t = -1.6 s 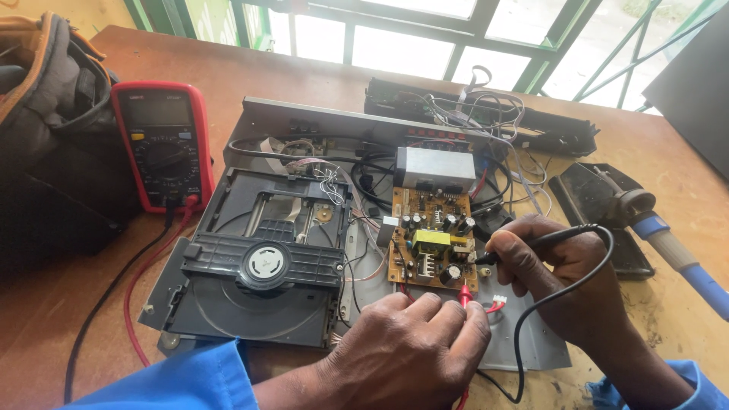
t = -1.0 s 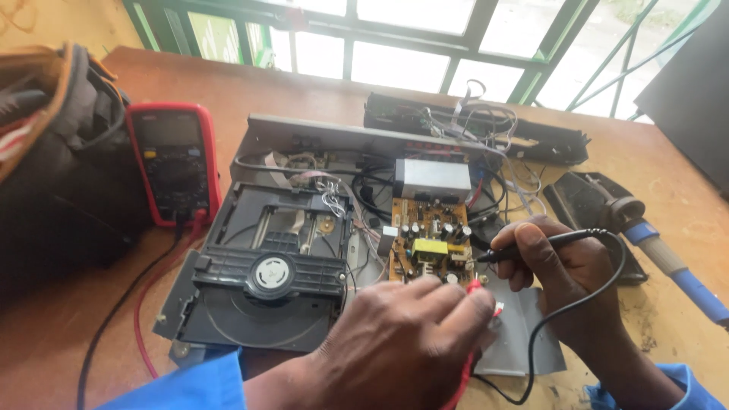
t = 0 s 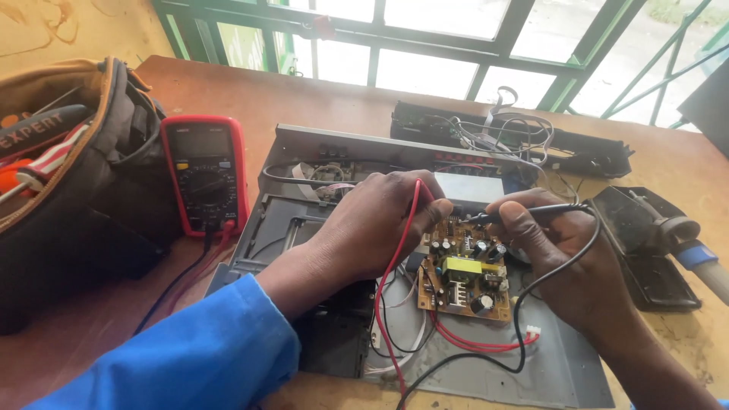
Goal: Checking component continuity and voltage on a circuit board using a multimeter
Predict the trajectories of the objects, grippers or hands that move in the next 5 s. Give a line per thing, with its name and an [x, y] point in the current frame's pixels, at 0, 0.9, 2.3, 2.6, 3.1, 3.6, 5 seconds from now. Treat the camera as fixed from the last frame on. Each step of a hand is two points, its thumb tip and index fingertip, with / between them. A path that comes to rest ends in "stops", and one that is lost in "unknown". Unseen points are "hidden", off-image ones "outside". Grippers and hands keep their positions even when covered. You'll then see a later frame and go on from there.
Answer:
black multimeter probe: [515, 214] [505, 222] [499, 224] [499, 222] [497, 224] stops
left hand: [447, 206]/[435, 215] [446, 208]/[433, 225] [445, 209]/[432, 232] [445, 211]/[432, 233] [448, 209]/[435, 230] [446, 212]/[433, 223] [450, 214]/[431, 225]
right hand: [505, 209]/[489, 217] [493, 216]/[480, 233] [487, 219]/[480, 233] [488, 217]/[481, 226] [486, 218]/[478, 235] stops

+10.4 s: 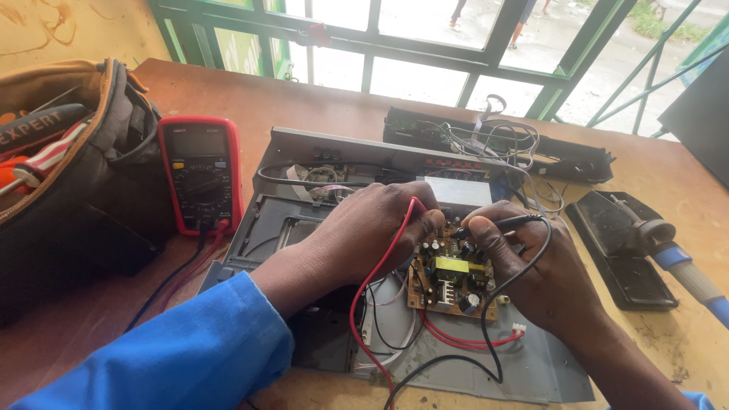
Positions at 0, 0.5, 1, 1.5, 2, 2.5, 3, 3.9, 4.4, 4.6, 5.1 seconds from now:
black multimeter probe: [487, 225] [489, 226] [486, 225] [485, 227] [485, 227] [485, 227] [505, 211] [511, 214] [516, 214] stops
right hand: [475, 219]/[472, 241] [477, 220]/[471, 237] [474, 221]/[469, 237] [473, 223]/[465, 235] [472, 223]/[465, 235] [474, 222]/[466, 236] [500, 203]/[494, 211] [501, 205]/[496, 220] [510, 205]/[503, 221] stops

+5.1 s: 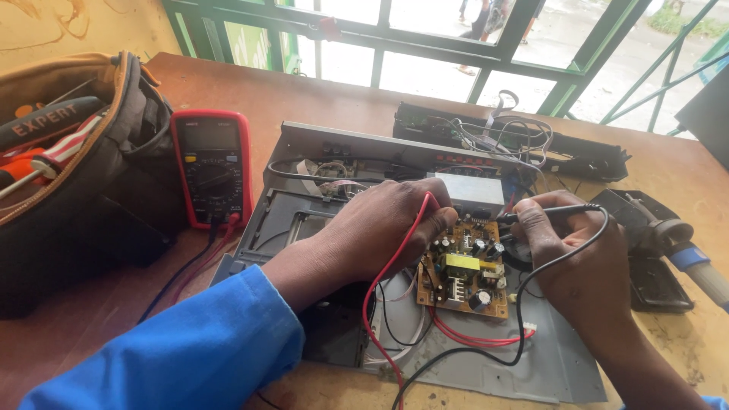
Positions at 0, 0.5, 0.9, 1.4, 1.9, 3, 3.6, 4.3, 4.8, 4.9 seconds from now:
red multimeter probe: [434, 202] [435, 201] [434, 202] [435, 200] [435, 200] [435, 201] [436, 199] [437, 198] [433, 175] [433, 175]
black multimeter probe: [533, 214] [530, 215] [525, 217] [525, 215] [512, 215] [497, 230] [497, 227] [501, 222] [505, 222] [508, 221]
left hand: [451, 216]/[438, 223] [451, 217]/[438, 222] [451, 217]/[438, 227] [452, 215]/[432, 226] [452, 215]/[441, 219] [454, 214]/[438, 222] [453, 215]/[442, 226] [452, 210]/[437, 222] [453, 184]/[422, 213] [452, 185]/[416, 215]
right hand: [525, 202]/[512, 220] [522, 204]/[510, 218] [513, 209]/[508, 223] [513, 207]/[506, 228] [498, 210]/[496, 221] [484, 225]/[479, 242] [482, 222]/[478, 233] [482, 222]/[480, 233] [489, 216]/[486, 229] [492, 212]/[490, 233]

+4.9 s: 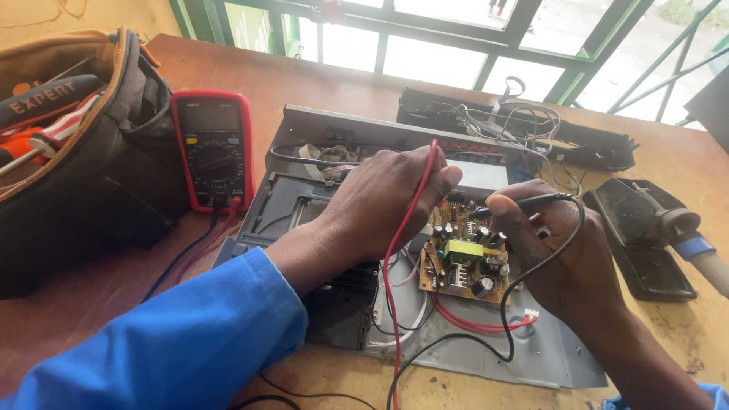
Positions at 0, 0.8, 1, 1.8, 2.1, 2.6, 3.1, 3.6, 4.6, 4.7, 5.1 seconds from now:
red multimeter probe: [437, 158] [442, 172] [444, 174] [444, 174] [446, 178] [436, 174] [439, 187] stops
black multimeter probe: [513, 206] [491, 219] [491, 219] [491, 221] [491, 219] [518, 199] [509, 201] [510, 201] [505, 205] [500, 207] [499, 208]
left hand: [457, 168]/[419, 199] [454, 189]/[424, 206] [457, 192]/[424, 205] [452, 195]/[425, 207] [456, 199]/[422, 214] [453, 190]/[440, 199] [444, 200]/[447, 202] stops
right hand: [496, 197]/[493, 219] [477, 220]/[468, 221] [477, 220]/[468, 221] [478, 221]/[469, 223] [476, 220]/[467, 223] [510, 191]/[507, 203] [500, 195]/[497, 203] [503, 194]/[499, 207] [499, 197]/[495, 208] [493, 204]/[491, 208] [491, 203]/[483, 208]

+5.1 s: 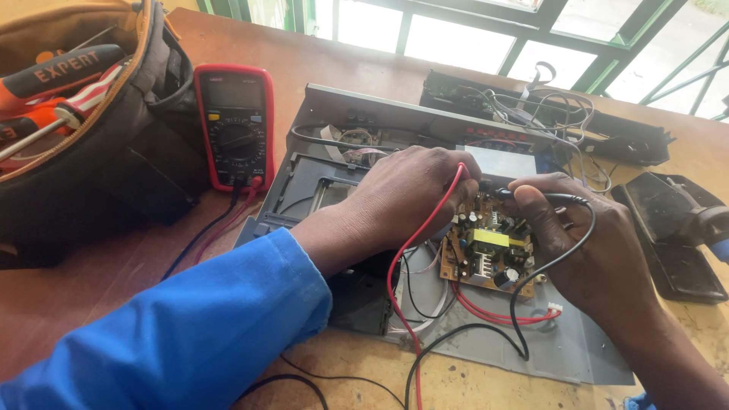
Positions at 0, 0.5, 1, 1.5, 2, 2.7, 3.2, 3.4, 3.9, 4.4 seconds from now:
left hand: [468, 184]/[472, 192] [468, 187]/[472, 192] [481, 178]/[475, 190] [480, 183]/[473, 192] [478, 184]/[473, 191] [475, 185]/[475, 191] [476, 187]/[473, 195] [475, 187]/[473, 194] [476, 191]/[458, 199] [472, 198]/[456, 199]
right hand: [521, 191]/[510, 197] [524, 189]/[512, 195] [526, 190]/[513, 194] [522, 190]/[509, 196] [521, 192]/[506, 200] [519, 196]/[507, 198] [520, 196]/[506, 200] [518, 196]/[505, 199] [509, 195]/[508, 193] [506, 194]/[503, 198]

